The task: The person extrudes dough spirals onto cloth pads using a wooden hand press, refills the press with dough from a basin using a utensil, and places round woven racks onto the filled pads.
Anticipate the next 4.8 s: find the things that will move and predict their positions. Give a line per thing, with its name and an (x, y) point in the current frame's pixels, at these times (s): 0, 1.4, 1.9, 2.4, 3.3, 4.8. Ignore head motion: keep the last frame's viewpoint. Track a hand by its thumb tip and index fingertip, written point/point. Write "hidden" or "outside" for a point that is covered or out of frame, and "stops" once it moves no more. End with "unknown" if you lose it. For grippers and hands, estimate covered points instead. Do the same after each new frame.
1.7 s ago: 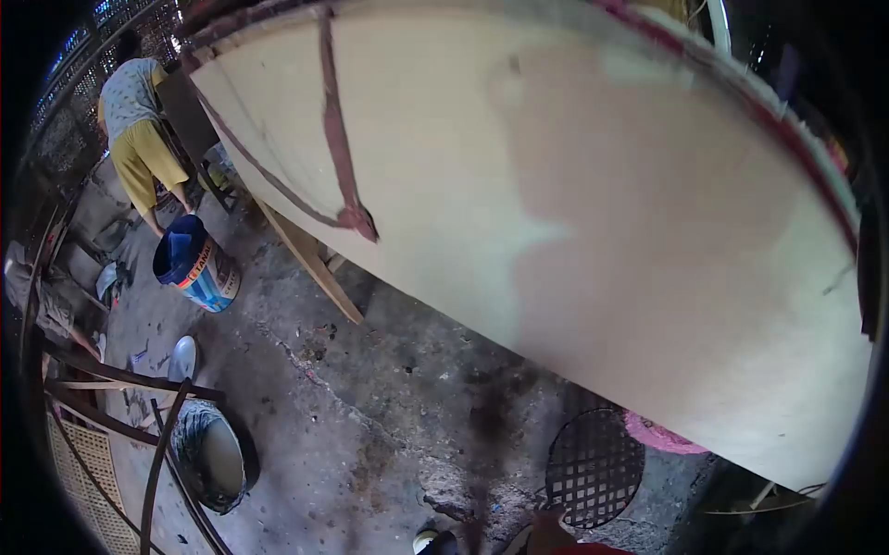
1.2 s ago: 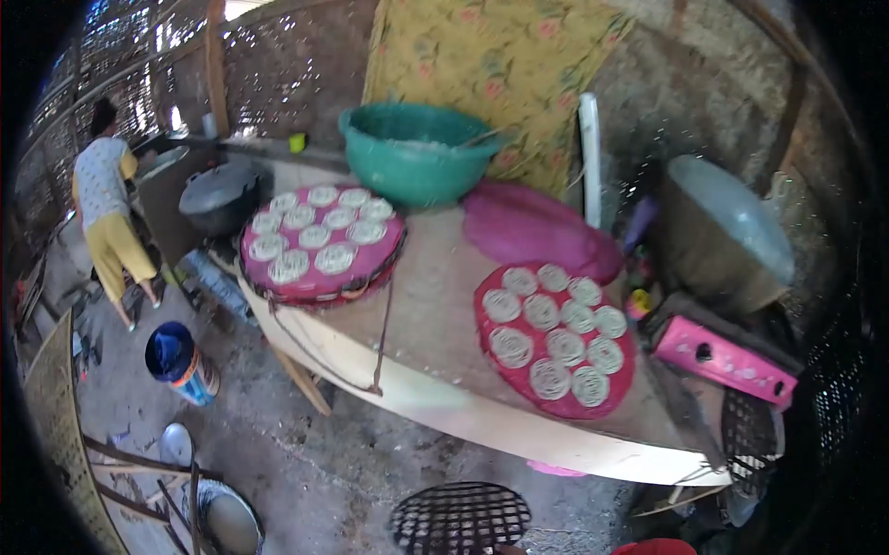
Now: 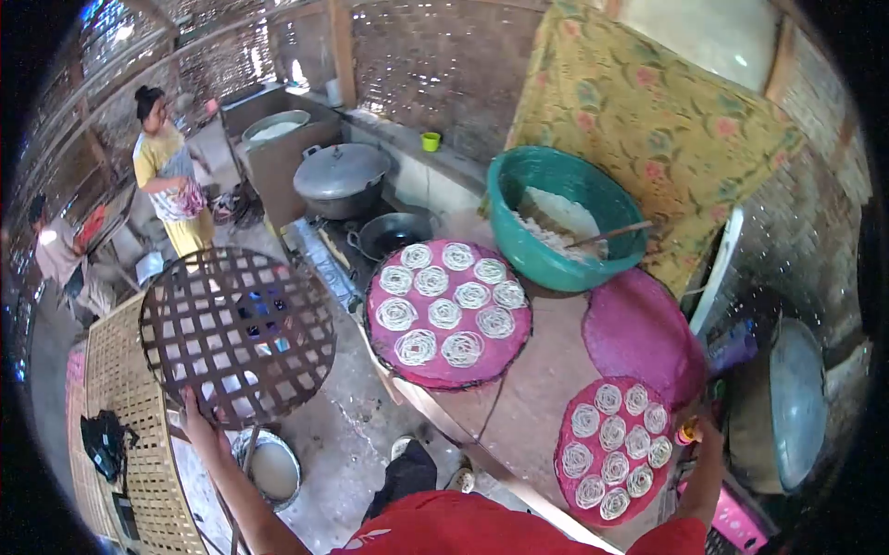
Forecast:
round woven bamboo rack: (238, 337) (225, 276) (234, 266) (246, 252) (323, 220) (369, 257)
small yellow cup: (688, 432) (375, 320) (437, 228) (443, 228) (500, 335) (425, 357)
left hand: (187, 389)/(188, 383) (182, 319)/(187, 320) (184, 310)/(187, 312) (193, 294)/(198, 291) (250, 254)/(259, 251) (274, 270)/(286, 268)
right hand: (694, 423)/(694, 425) (390, 313)/(387, 303) (453, 229)/(462, 227) (456, 233)/(460, 234) (516, 341)/(524, 338) (561, 288)/(568, 289)

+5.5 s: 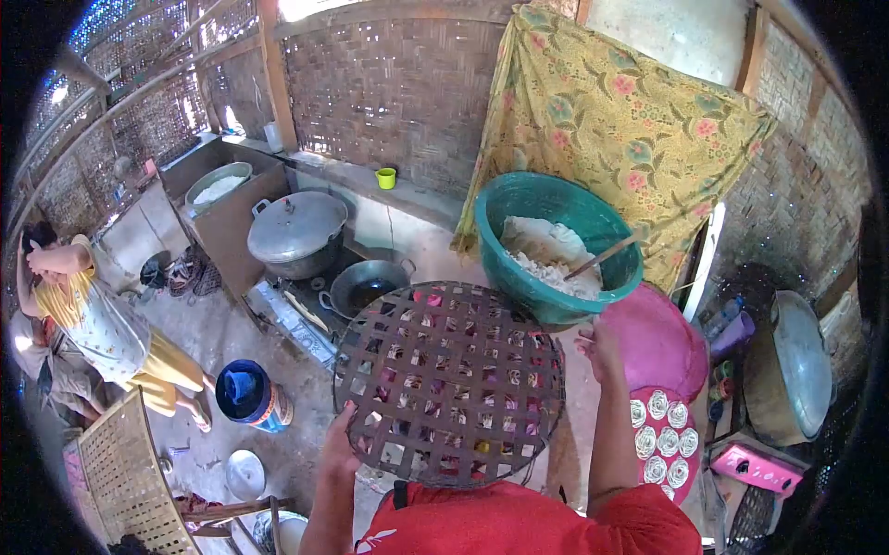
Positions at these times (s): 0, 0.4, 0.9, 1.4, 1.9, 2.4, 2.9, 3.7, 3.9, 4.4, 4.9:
left hand: (348, 403)/(363, 403) (347, 401)/(362, 401) (342, 375)/(359, 377) (361, 384)/(369, 378) (342, 388)/(358, 381) (351, 393)/(364, 386) (332, 364)/(340, 356) (350, 311)/(376, 320) (340, 329)/(364, 334) (356, 344)/(367, 349) (292, 368)/(298, 360)
right hand: (598, 319)/(586, 321) (566, 359)/(567, 350) (560, 396)/(552, 401) (559, 398)/(552, 399) (555, 398)/(550, 396) (561, 393)/(550, 390) (573, 403)/(560, 402) (572, 411)/(561, 406) (568, 407)/(558, 404) (564, 406)/(556, 408) (580, 425)/(575, 426)

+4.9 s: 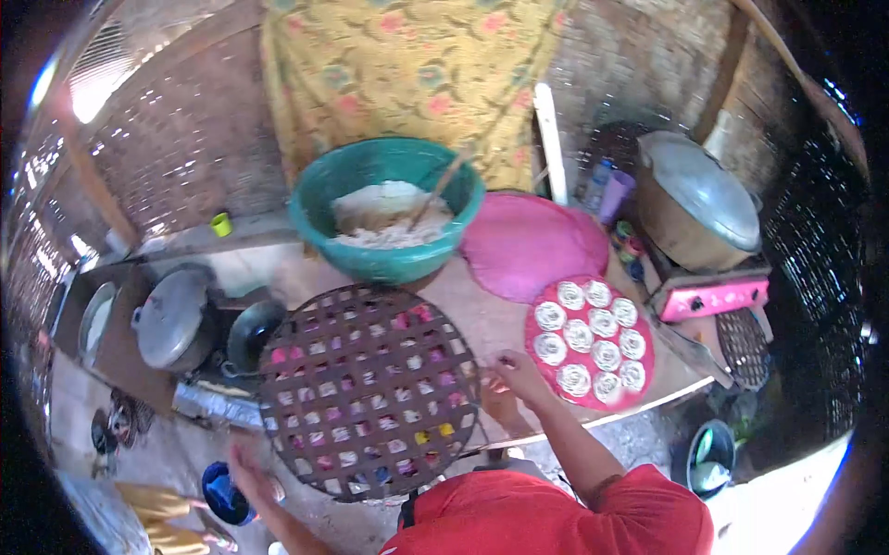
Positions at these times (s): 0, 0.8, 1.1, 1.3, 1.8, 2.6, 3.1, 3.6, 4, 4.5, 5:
red cloth pad with dough spirals: (589, 343) (584, 347) (580, 348) (593, 345) (596, 346) (543, 374) (360, 389) (361, 389) (363, 387) (366, 387) (374, 384)
left hand: (229, 451)/(231, 441) (545, 386)/(531, 376) (542, 382)/(531, 375) (543, 379)/(536, 378) (546, 373)/(545, 375) (441, 378)/(438, 373) (278, 424)/(277, 427) (275, 424)/(272, 427) (280, 425)/(278, 428) (278, 424)/(273, 425) (369, 392)/(354, 388)
right hand: (493, 360)/(491, 362) (642, 319)/(645, 315) (639, 317)/(641, 320) (645, 313)/(645, 317) (644, 314)/(644, 313) (608, 295)/(605, 299) (434, 330)/(439, 330) (443, 342)/(452, 343) (445, 341)/(451, 339) (451, 345)/(454, 337) (604, 381)/(600, 380)

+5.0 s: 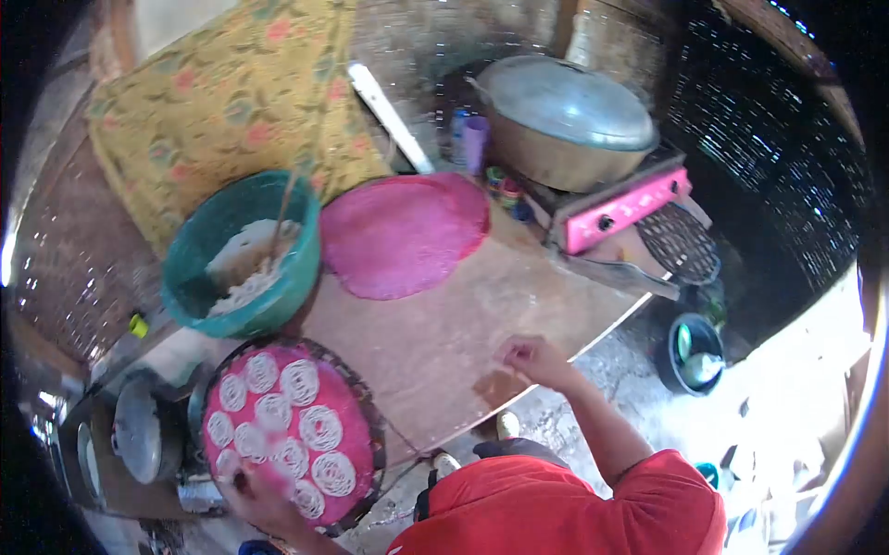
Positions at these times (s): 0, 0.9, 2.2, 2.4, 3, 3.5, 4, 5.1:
left hand: (248, 460)/(240, 460) (569, 322)/(561, 309) (561, 320)/(552, 307) (555, 324)/(542, 312) (560, 325)/(546, 306) (560, 331)/(548, 309) (559, 325)/(545, 309) (569, 325)/(559, 309)
right hand: (502, 359)/(500, 358) (649, 374)/(646, 376) (521, 366)/(519, 367) (510, 366)/(506, 369) (510, 362)/(505, 365) (508, 363)/(503, 367) (508, 365)/(502, 368) (691, 407)/(685, 407)

